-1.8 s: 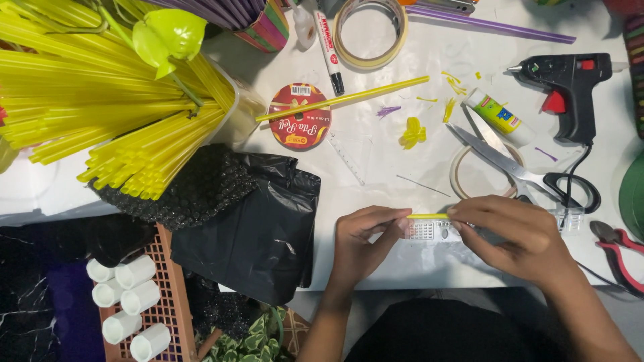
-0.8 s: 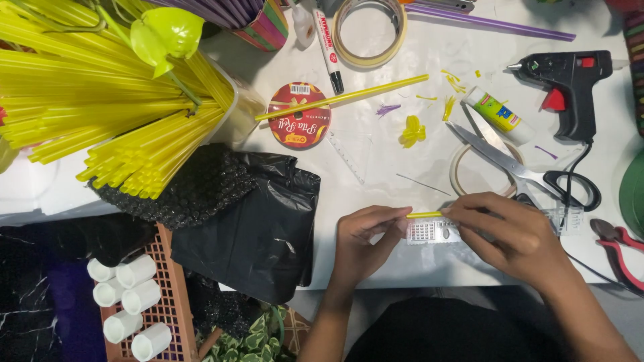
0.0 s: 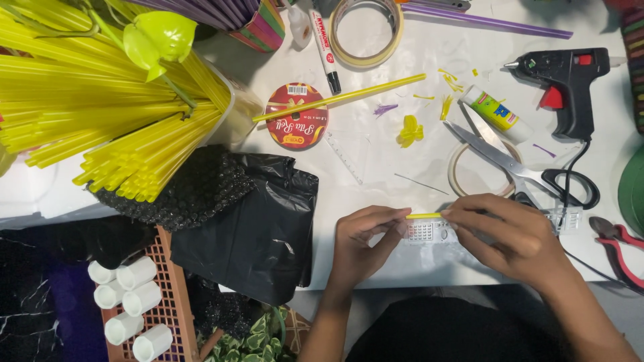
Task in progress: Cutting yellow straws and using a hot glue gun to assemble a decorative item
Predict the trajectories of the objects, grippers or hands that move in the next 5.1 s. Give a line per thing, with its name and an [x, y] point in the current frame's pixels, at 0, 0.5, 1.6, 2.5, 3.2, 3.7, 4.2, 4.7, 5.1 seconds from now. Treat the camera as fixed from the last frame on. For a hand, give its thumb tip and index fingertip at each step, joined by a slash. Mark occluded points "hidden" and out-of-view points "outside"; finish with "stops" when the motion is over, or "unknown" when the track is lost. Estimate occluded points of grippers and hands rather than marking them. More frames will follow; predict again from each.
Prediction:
right hand: [457, 230]/[447, 216] [456, 231]/[446, 217] [448, 220]/[452, 216] [449, 218]/[453, 217] [449, 218]/[454, 217] [451, 218]/[455, 217] [450, 219]/[454, 217] [450, 218]/[452, 217] [446, 214]/[449, 214]

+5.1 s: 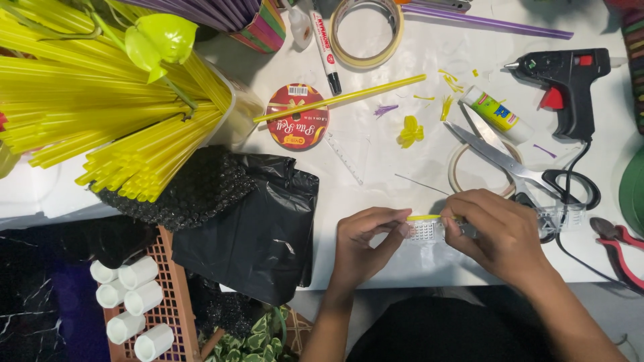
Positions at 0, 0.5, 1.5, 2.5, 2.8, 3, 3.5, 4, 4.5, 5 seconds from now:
short yellow straw piece: [431, 217] [492, 197] [429, 211] [417, 208] [401, 172] [408, 157] [402, 166] [394, 164] [402, 167] [417, 177]
clear plastic stencil ruler: [473, 228] [432, 216] [355, 143] stops
black-handled scissors: [520, 172] [520, 172] [520, 172] [520, 172] [520, 172] [520, 172] [512, 173] [540, 178] [557, 212] [469, 248]
left hand: [409, 228]/[409, 211] [363, 232]/[363, 220] [426, 246]/[408, 220] [419, 208]/[418, 207] [401, 176]/[405, 173] [410, 158]/[410, 157] [405, 166]/[406, 166] [397, 163]/[397, 162] [404, 166]/[404, 167] [421, 178]/[422, 178]
right hand: [445, 214]/[448, 214] [508, 198]/[511, 196] [443, 217]/[442, 216] [445, 211]/[434, 195] [506, 215]/[515, 198] [529, 221]/[563, 182] [522, 212]/[559, 181] [556, 210]/[557, 179] [526, 260]/[545, 222] [476, 299]/[465, 280]

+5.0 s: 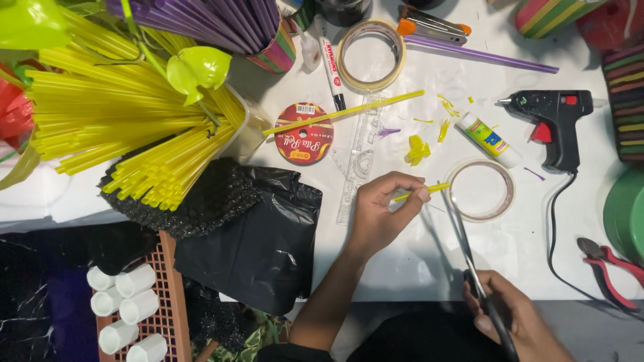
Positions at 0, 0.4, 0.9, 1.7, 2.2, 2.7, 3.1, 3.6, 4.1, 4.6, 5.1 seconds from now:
short yellow straw piece: [421, 192] [434, 209] [432, 207] [419, 206] [409, 199] [406, 183] [411, 184] [443, 204] [457, 208] stops
black-handled scissors: [469, 261] [463, 251] [456, 249] [456, 250] [480, 239] [505, 218] [496, 207] [494, 188] stops
left hand: [424, 194]/[425, 193] [443, 208]/[439, 211] [438, 206]/[436, 210] [436, 203]/[436, 208] [428, 193]/[429, 195] [419, 185]/[417, 179] [426, 186]/[427, 182] [452, 208]/[453, 201] [455, 216]/[458, 199] [458, 212]/[456, 202] [459, 211]/[456, 208]
right hand: [475, 312]/[463, 294] [463, 290]/[457, 281] [451, 282]/[452, 285] [451, 275]/[457, 287] [473, 281]/[486, 258] [514, 249]/[539, 231] [500, 235]/[526, 219] [475, 227]/[479, 205] [474, 218]/[478, 207] [472, 218]/[475, 204] [465, 213]/[463, 208]

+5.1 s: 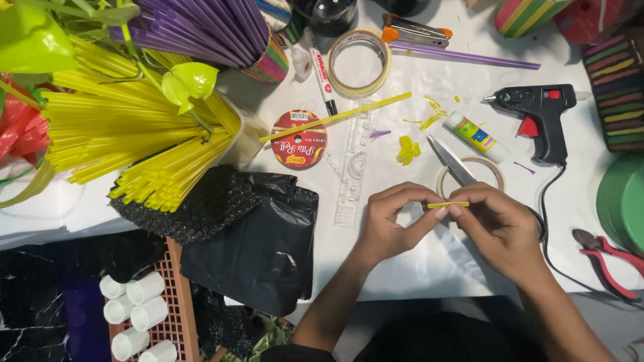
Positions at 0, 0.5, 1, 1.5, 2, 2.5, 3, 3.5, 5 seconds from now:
short yellow straw piece: [448, 204] [445, 201] [443, 206] [450, 203] [452, 207] [450, 196] [460, 205] [469, 205] [456, 208]
left hand: [445, 207]/[442, 204] [437, 203]/[438, 205] [438, 203]/[431, 212] [440, 205]/[440, 209] [446, 207]/[445, 211] [442, 197]/[441, 205] [448, 213]/[449, 220] [460, 224]/[444, 227] [342, 118]/[347, 99]
right hand: [453, 210]/[451, 204] [456, 198]/[452, 212] [451, 203]/[452, 208] [463, 203]/[462, 205] [461, 200]/[471, 210] [462, 189]/[458, 186] [477, 190]/[466, 203] [472, 195]/[468, 202] [463, 204]/[455, 207]

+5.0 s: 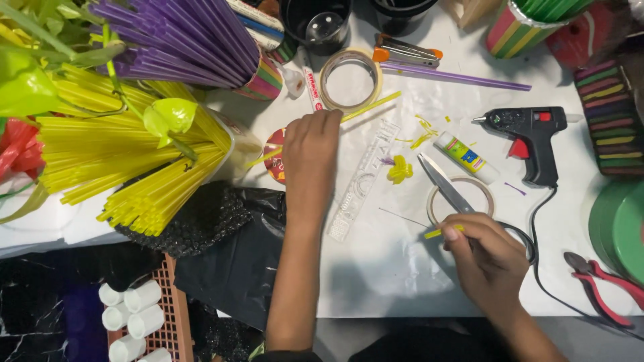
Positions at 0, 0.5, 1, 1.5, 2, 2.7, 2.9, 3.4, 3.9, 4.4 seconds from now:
short yellow straw piece: [443, 231] [483, 249] [450, 267] [426, 259] [403, 253] stops
long yellow straw: [324, 129] [443, 238] [420, 290] [414, 295] [444, 269] [408, 327] [403, 329] [403, 328] [408, 293] [393, 313]
left hand: [333, 138]/[337, 119] [433, 263]/[438, 246] [434, 261]/[434, 237] [426, 266]/[424, 256] [448, 278]/[434, 269] [426, 266]/[427, 267] [417, 262]/[421, 275] [418, 264]/[425, 268] [413, 270]/[421, 280] [394, 260]/[401, 267]
right hand: [449, 228]/[442, 230] [484, 249]/[477, 247] [443, 277]/[436, 275] [420, 261]/[421, 247] [447, 265]/[441, 260] [425, 267]/[422, 256] [422, 256]/[428, 255] [431, 234]/[434, 240] [426, 234]/[429, 243] [422, 248]/[424, 242]

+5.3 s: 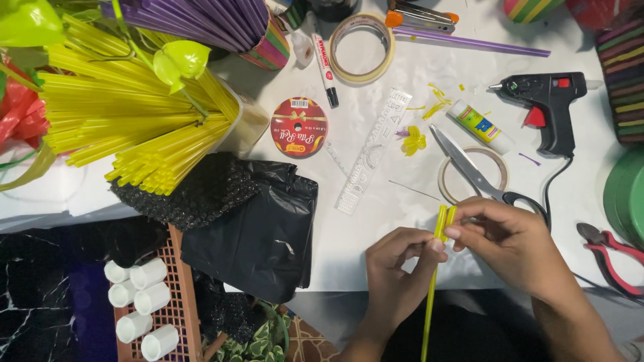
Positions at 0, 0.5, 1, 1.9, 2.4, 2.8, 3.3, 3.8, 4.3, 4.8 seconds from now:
right hand: [451, 237]/[450, 223] [445, 236]/[444, 221] [448, 232]/[450, 220] [450, 226]/[448, 199] [448, 225]/[448, 202] [448, 227]/[445, 207] [448, 226]/[446, 208] [450, 222]/[448, 206] [449, 225]/[448, 204] [449, 227]/[448, 206]

